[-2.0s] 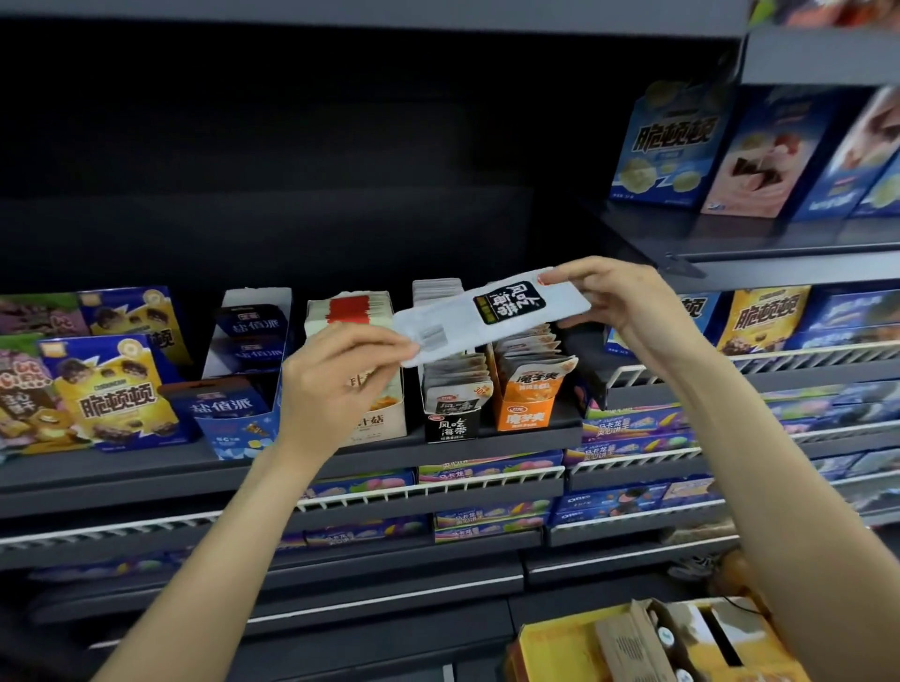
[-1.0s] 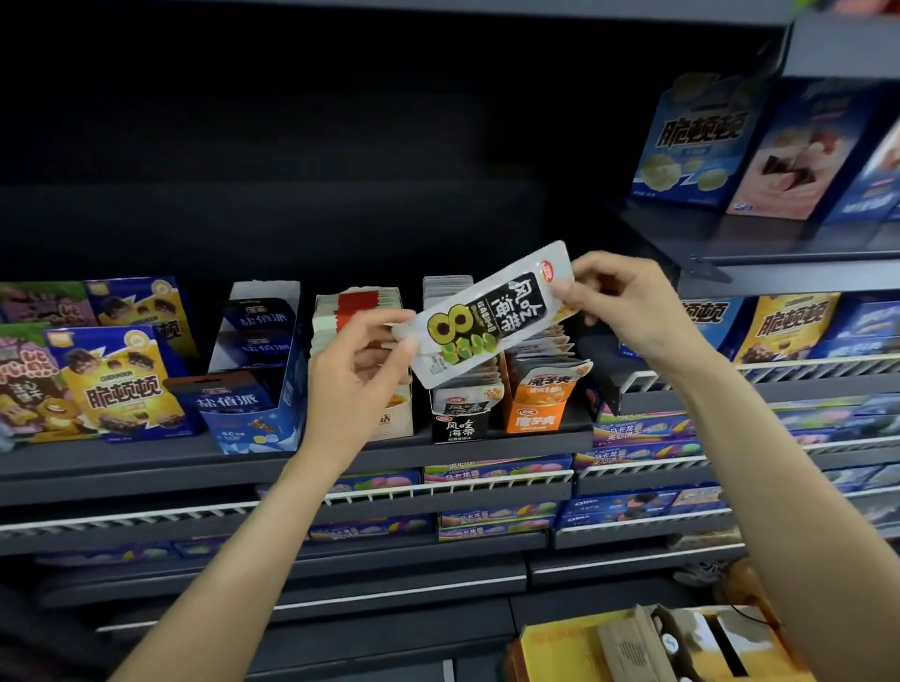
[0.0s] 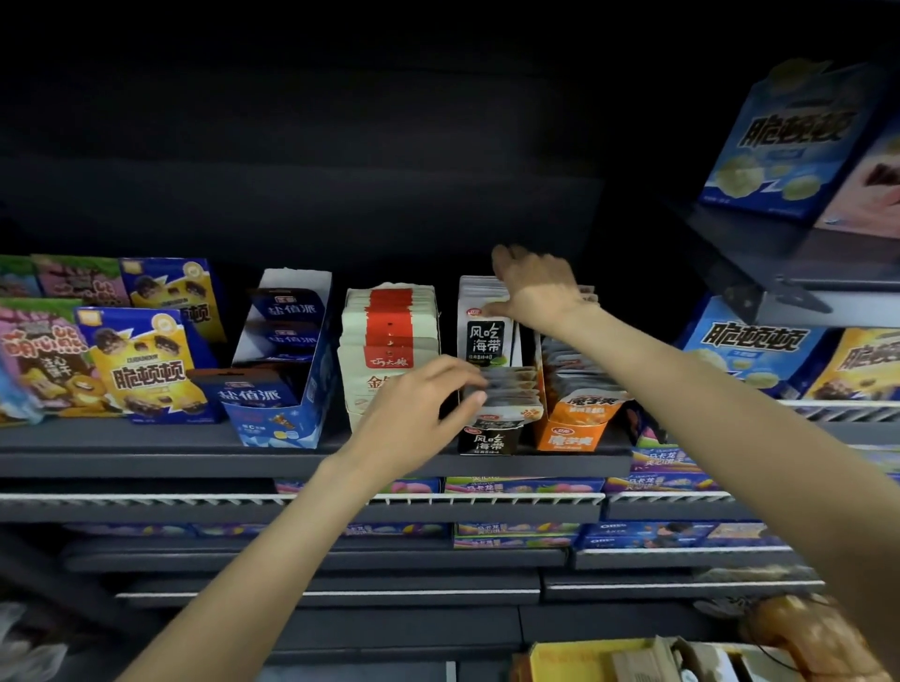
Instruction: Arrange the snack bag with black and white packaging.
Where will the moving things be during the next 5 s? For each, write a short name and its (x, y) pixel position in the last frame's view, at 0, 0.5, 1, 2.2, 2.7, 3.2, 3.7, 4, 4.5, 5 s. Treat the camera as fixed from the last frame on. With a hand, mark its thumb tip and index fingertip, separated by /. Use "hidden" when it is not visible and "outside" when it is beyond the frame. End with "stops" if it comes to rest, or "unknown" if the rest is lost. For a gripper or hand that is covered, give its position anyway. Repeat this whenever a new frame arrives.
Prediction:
black and white seaweed snack packet: hidden hidden (495, 355) (554, 345) (548, 340) (570, 282) (593, 267) (592, 268) (507, 320) (496, 338)
left hand: (482, 392)/(484, 383) (481, 392)/(485, 383) (485, 391)/(483, 389) (461, 361)/(463, 334) (459, 349)/(459, 323) (469, 309)/(467, 291) (497, 361)/(495, 354) (499, 362)/(503, 355) (497, 367)/(503, 364) (492, 356)/(495, 355)
right hand: (477, 306)/(499, 260) (487, 338)/(480, 334) (500, 321)/(486, 314) (625, 339)/(605, 325) (618, 342)/(604, 327) (629, 262)/(623, 260) (651, 249)/(643, 246) (639, 250)/(634, 248) (504, 280)/(502, 280) (483, 315)/(499, 306)

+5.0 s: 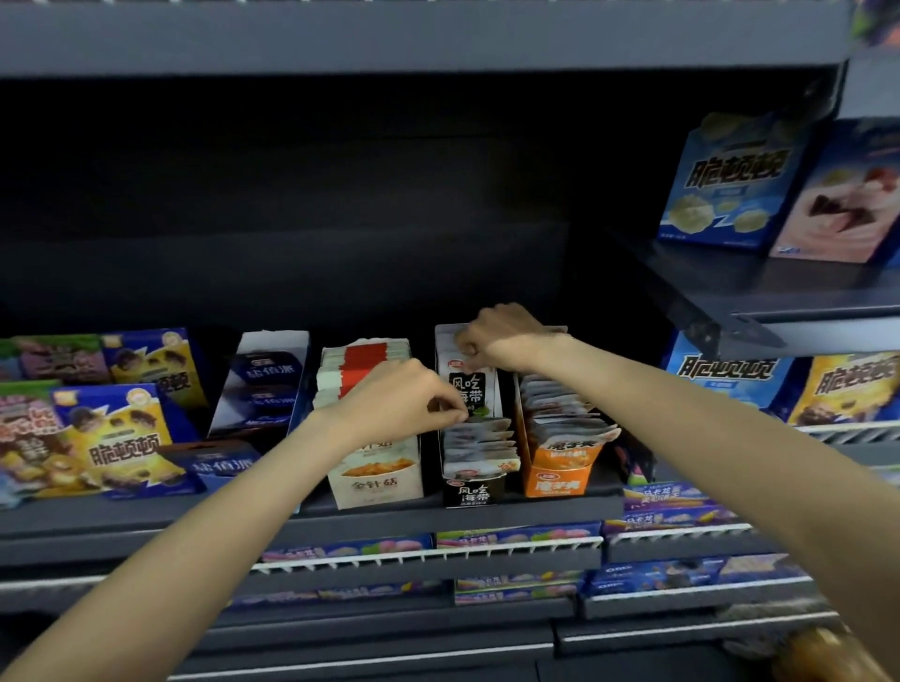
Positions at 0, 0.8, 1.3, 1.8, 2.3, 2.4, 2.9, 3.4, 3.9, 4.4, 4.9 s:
black and white seaweed snack packet: hidden hidden (470, 414) (528, 332) (554, 338) (555, 342) (560, 346) (546, 347) (548, 339) (521, 317) (483, 342)
left hand: (467, 407)/(471, 405) (453, 350)/(455, 347) (452, 353)/(457, 347) (448, 344)/(454, 341) (468, 390)/(477, 362) (477, 407)/(478, 379) (466, 396)/(468, 391) (458, 352)/(444, 356) (462, 360)/(445, 338) (463, 374)/(466, 365) (411, 391)/(412, 376)
right hand: (459, 364)/(474, 353) (485, 412)/(481, 402) (484, 390)/(460, 383) (554, 303)/(556, 281) (590, 303)/(587, 287) (586, 310)/(583, 293) (588, 316)/(584, 299) (574, 315)/(569, 296) (591, 303)/(581, 294) (569, 280)/(563, 267) (573, 330)/(553, 333)

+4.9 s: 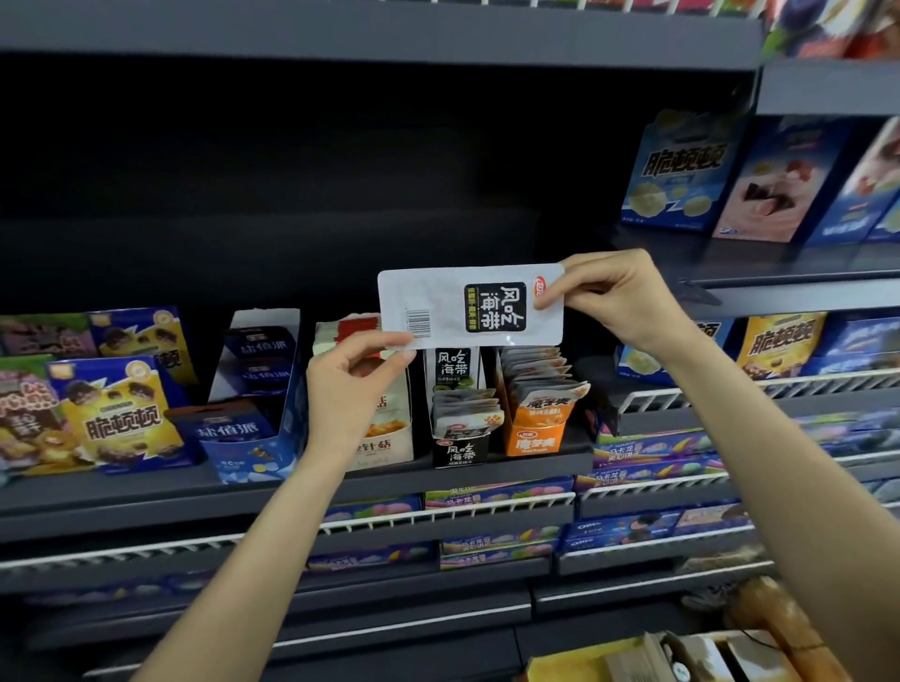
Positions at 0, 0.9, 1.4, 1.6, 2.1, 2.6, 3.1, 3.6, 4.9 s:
black and white seaweed snack packet: (472, 305) (511, 288) (450, 361) (453, 365) stops
black and white seaweed snack packet: hidden hidden hidden hidden hidden hidden hidden (455, 356) (503, 304)
left hand: (408, 351)/(410, 335) (443, 358)/(445, 349) (451, 432)/(454, 398) (451, 434)/(453, 401) (448, 427)/(454, 398) (450, 428)/(453, 402) (454, 425)/(452, 401) (451, 405)/(452, 382) (426, 359)/(418, 324)
right hand: (549, 294)/(533, 294) (559, 248)/(556, 250) (455, 332)/(462, 330) (452, 339)/(473, 317) (453, 336)/(460, 325) (463, 378)/(449, 362) (450, 386)/(456, 372) (449, 330)/(449, 320) (536, 268)/(538, 263)

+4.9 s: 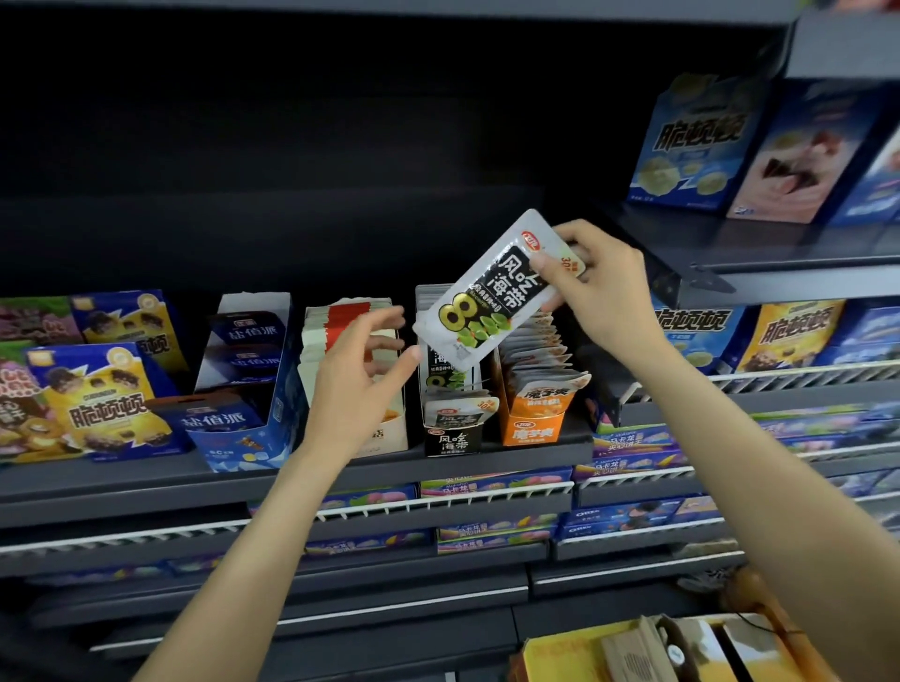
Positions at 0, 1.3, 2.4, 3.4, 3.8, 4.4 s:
black and white seaweed snack packet: (499, 290) (477, 327) (451, 357) stops
left hand: (417, 348)/(409, 311) (387, 374)/(381, 373) (443, 411)/(444, 403) (421, 384)/(429, 374) (449, 367)/(457, 358) (429, 324)/(431, 318)
right hand: (536, 252)/(538, 246) (560, 292)/(528, 287) (440, 327)/(449, 310) (460, 360)/(444, 353) (453, 326)/(441, 297) (454, 311)/(451, 301)

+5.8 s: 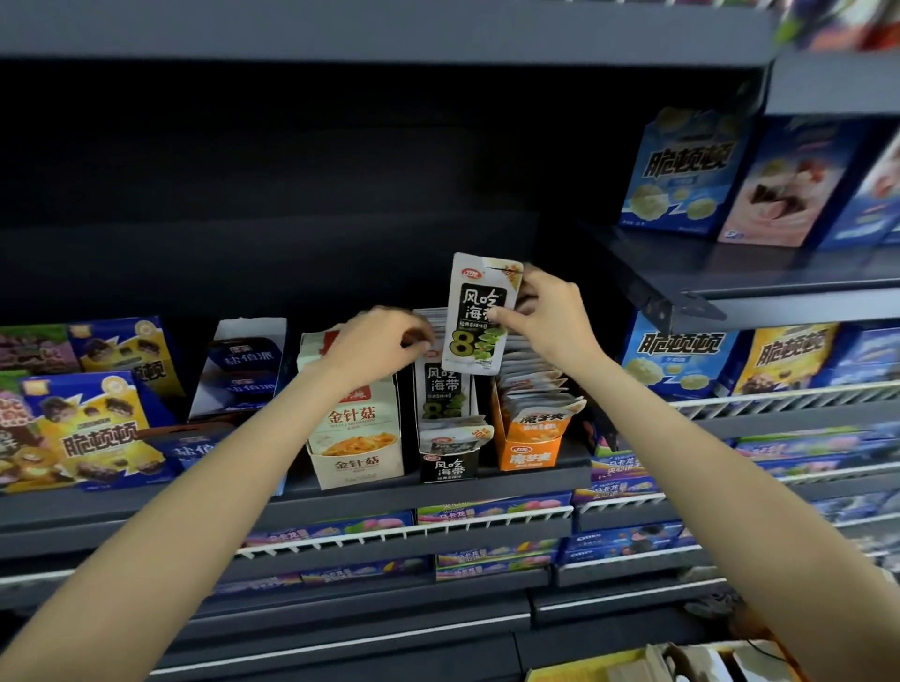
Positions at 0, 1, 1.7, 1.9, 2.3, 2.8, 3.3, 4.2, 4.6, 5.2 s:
black and white seaweed snack packet: (481, 314) (459, 311) (350, 516) (306, 624) outside outside outside outside stops
left hand: (428, 341)/(435, 334) (420, 299)/(419, 275) (219, 485)/(240, 479) outside outside outside outside outside outside outside
right hand: (489, 310)/(498, 278) (504, 318)/(492, 299) (358, 464)/(353, 457) (301, 611)/(298, 586) outside outside outside outside outside outside

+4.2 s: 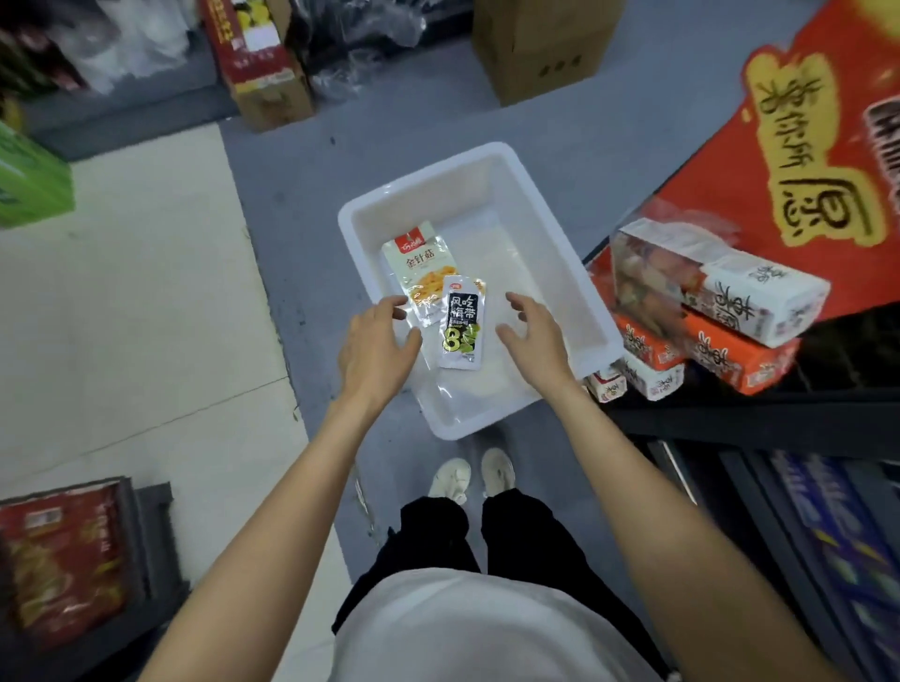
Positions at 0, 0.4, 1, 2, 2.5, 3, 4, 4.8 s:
left hand: (414, 325)/(404, 296) (602, 405)/(599, 396) outside unknown
right hand: (499, 325)/(507, 295) (679, 495)/(675, 489) outside unknown

